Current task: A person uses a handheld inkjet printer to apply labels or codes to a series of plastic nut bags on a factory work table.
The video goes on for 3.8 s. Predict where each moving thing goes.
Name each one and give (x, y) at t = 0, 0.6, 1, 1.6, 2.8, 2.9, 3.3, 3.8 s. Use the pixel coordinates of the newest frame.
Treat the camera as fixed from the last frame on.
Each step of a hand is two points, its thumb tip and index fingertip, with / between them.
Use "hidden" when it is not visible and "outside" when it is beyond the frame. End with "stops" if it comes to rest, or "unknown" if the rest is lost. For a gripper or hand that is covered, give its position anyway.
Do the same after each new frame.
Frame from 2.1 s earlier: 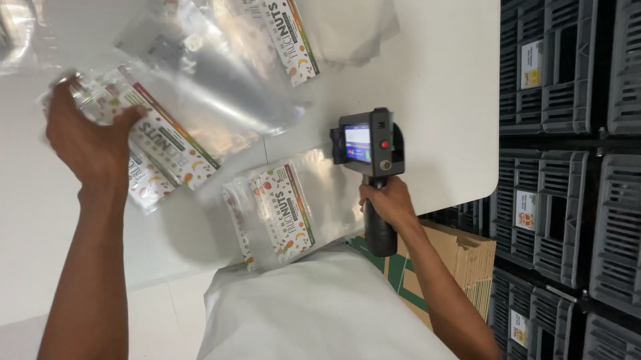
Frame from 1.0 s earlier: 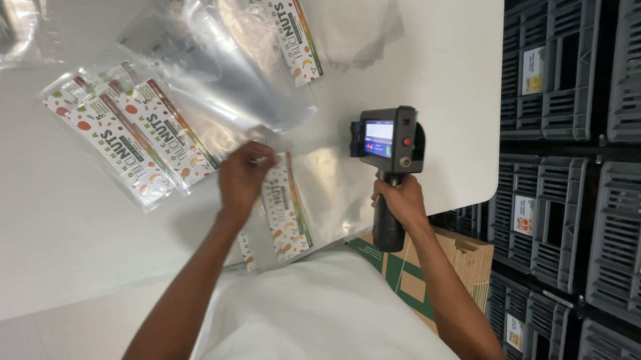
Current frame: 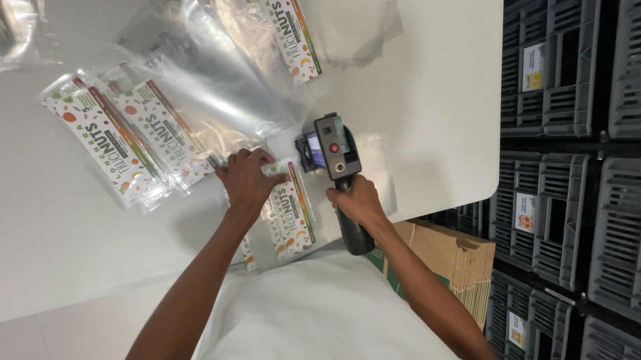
black handheld inkjet printer: (335, 167) (387, 159) (352, 168) (331, 166) (346, 167) (338, 169) (355, 162) (368, 167)
clear printed nut bag: (312, 201) (294, 192) (180, 109) (180, 109) hidden hidden hidden hidden
clear printed nut bag: hidden hidden hidden hidden (309, 200) (309, 200) (309, 200) (196, 114)
left hand: (288, 179)/(270, 165) (259, 161)/(249, 150) (177, 122)/(75, 98) (288, 180)/(267, 163) (177, 132)/(98, 111) (264, 170)/(243, 142) (279, 180)/(271, 165) (93, 89)/(81, 96)
right hand: (330, 196)/(337, 194) (368, 191)/(374, 192) (347, 200)/(348, 204) (327, 196)/(334, 195) (343, 200)/(343, 202) (331, 200)/(338, 200) (344, 193)/(353, 194) (355, 195)/(358, 202)

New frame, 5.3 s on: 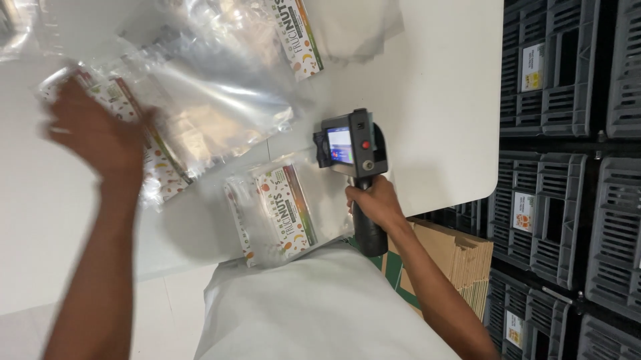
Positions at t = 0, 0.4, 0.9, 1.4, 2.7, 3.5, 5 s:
black handheld inkjet printer: (357, 164) (330, 168) (384, 157) (344, 165) (346, 165) (377, 159) (356, 163)
clear printed nut bag: (309, 203) (309, 203) (305, 197) (203, 112) hidden hidden hidden
clear printed nut bag: hidden hidden hidden hidden (309, 201) (288, 179) hidden
left hand: (158, 109)/(64, 83) (281, 182)/(265, 166) (271, 161)/(266, 159) (201, 119)/(124, 89) (281, 179)/(260, 161) (237, 141)/(237, 140) (161, 108)/(104, 66)
right hand: (350, 197)/(350, 198) (326, 198)/(335, 194) (367, 187)/(373, 189) (341, 198)/(342, 202) (340, 195)/(346, 197) (363, 189)/(368, 192) (354, 194)/(353, 200)

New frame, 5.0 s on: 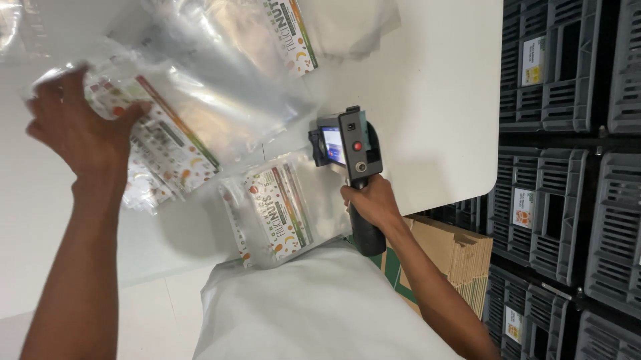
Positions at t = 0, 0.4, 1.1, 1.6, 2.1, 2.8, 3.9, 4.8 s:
black handheld inkjet printer: (351, 163) (346, 163) (371, 157) (343, 166) (328, 162) (354, 161) (350, 163) (368, 157)
clear printed nut bag: (303, 202) (303, 202) (299, 188) (191, 107) (191, 107) hidden hidden hidden
clear printed nut bag: hidden hidden hidden (305, 199) (305, 199) (206, 109) hidden hidden
clear printed nut bag: hidden hidden hidden hidden hidden (304, 199) (216, 122) (196, 109)
left hand: (150, 109)/(89, 68) (284, 178)/(262, 160) (252, 145)/(250, 142) (272, 188)/(253, 150) (283, 175)/(262, 157) (122, 105)/(127, 99) (149, 117)/(137, 104) (265, 167)/(264, 167)
right hand: (348, 195)/(347, 201) (340, 194)/(346, 197) (355, 186)/(361, 190) (333, 195)/(340, 200) (324, 190)/(332, 189) (349, 194)/(349, 196) (344, 197)/(349, 199) (356, 190)/(361, 192)

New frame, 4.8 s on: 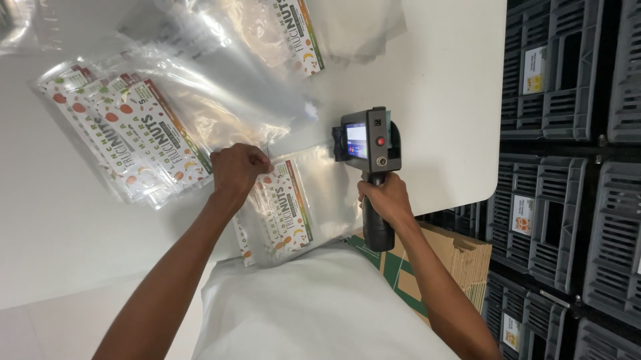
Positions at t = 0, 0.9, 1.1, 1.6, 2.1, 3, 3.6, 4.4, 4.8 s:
black handheld inkjet printer: (372, 160) (351, 165) (339, 165) (368, 156) (344, 168) (367, 160) (334, 170) (378, 164) (353, 167)
clear printed nut bag: (306, 200) (192, 105) (192, 105) (192, 105) hidden hidden hidden hidden hidden
clear printed nut bag: hidden (307, 198) (307, 198) (307, 195) (199, 107) (199, 107) hidden hidden hidden
clear printed nut bag: hidden hidden hidden hidden (304, 203) (307, 195) (197, 100) (197, 100) hidden
clear printed nut bag: hidden hidden hidden hidden hidden hidden (307, 202) (304, 195) (204, 108)
left hand: (269, 168)/(268, 167) (280, 181)/(262, 160) (287, 180)/(267, 157) (277, 160)/(272, 159) (240, 153)/(218, 124) (276, 156)/(270, 158) (278, 180)/(256, 151) (271, 161)/(265, 156) (145, 94)/(87, 59)
right hand: (359, 192)/(364, 194) (341, 196)/(347, 201) (334, 195)/(341, 197) (353, 189)/(360, 193) (338, 199)/(344, 204) (351, 189)/(358, 191) (329, 199)/(336, 199) (362, 193)/(366, 198) (349, 199)/(348, 202)

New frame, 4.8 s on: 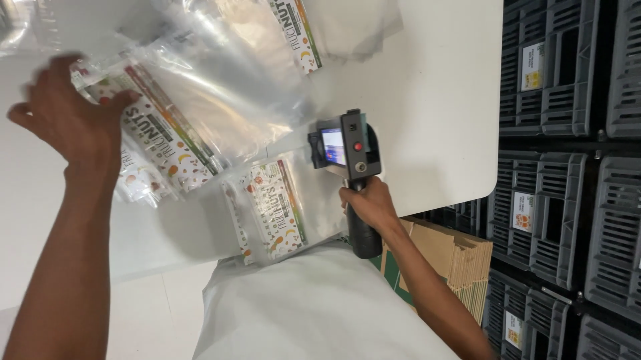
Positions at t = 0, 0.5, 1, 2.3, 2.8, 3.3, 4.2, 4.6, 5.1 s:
black handheld inkjet printer: (350, 165) (332, 165) (360, 163) (341, 164) (346, 159) (365, 160) (369, 154) (346, 165) (337, 160)
clear printed nut bag: (302, 201) (302, 201) (218, 125) hidden hidden hidden hidden hidden hidden
clear printed nut bag: hidden hidden (301, 204) (192, 106) (187, 102) hidden hidden hidden hidden
clear printed nut bag: hidden hidden hidden (301, 202) (301, 202) (233, 121) (195, 103) hidden hidden
clear printed nut bag: hidden hidden hidden hidden hidden (303, 202) (301, 202) (203, 108) (203, 108)
left hand: (141, 95)/(82, 61) (268, 182)/(258, 162) (147, 108)/(146, 104) (153, 98)/(97, 56) (265, 182)/(258, 164) (174, 114)/(166, 101) (267, 175)/(262, 164) (169, 120)/(114, 73) (266, 189)/(257, 164)
right hand: (345, 197)/(345, 200) (326, 192)/(334, 193) (350, 192)/(353, 201) (338, 198)/(339, 197) (337, 187)/(345, 190) (352, 192)/(358, 195) (353, 184)/(359, 190) (344, 201)/(345, 201) (333, 192)/(340, 191)

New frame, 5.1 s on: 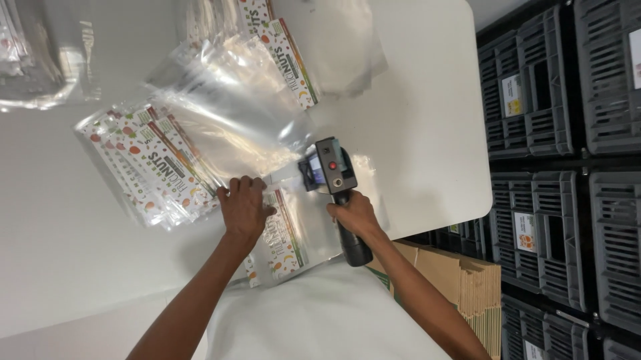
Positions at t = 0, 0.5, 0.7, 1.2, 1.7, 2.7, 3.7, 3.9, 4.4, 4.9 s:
black handheld inkjet printer: (333, 182) (373, 178) (371, 181) (341, 187) (326, 186) (339, 185) (372, 181) (349, 186) (344, 182) (364, 183)
clear printed nut bag: (301, 224) (300, 223) (271, 197) (211, 142) (211, 142) hidden hidden hidden hidden hidden
clear printed nut bag: hidden hidden hidden hidden hidden (305, 222) (260, 178) (215, 145) (215, 145) hidden
clear printed nut bag: hidden hidden hidden hidden hidden hidden hidden (305, 223) (305, 223) (218, 140)
left hand: (269, 212)/(261, 190) (269, 191)/(271, 188) (222, 170)/(225, 162) (271, 211)/(259, 188) (282, 208)/(274, 184) (206, 146)/(154, 108) (213, 171)/(207, 161) (185, 145)/(144, 112) (272, 205)/(268, 191) (146, 127)/(129, 114)
right hand: (330, 211)/(337, 211) (356, 204)/(363, 210) (357, 208)/(362, 215) (334, 218)/(340, 220) (325, 216)/(331, 216) (340, 217)/(341, 219) (359, 206)/(364, 214) (346, 216)/(347, 217) (339, 209)/(347, 208) (353, 211)/(358, 214)

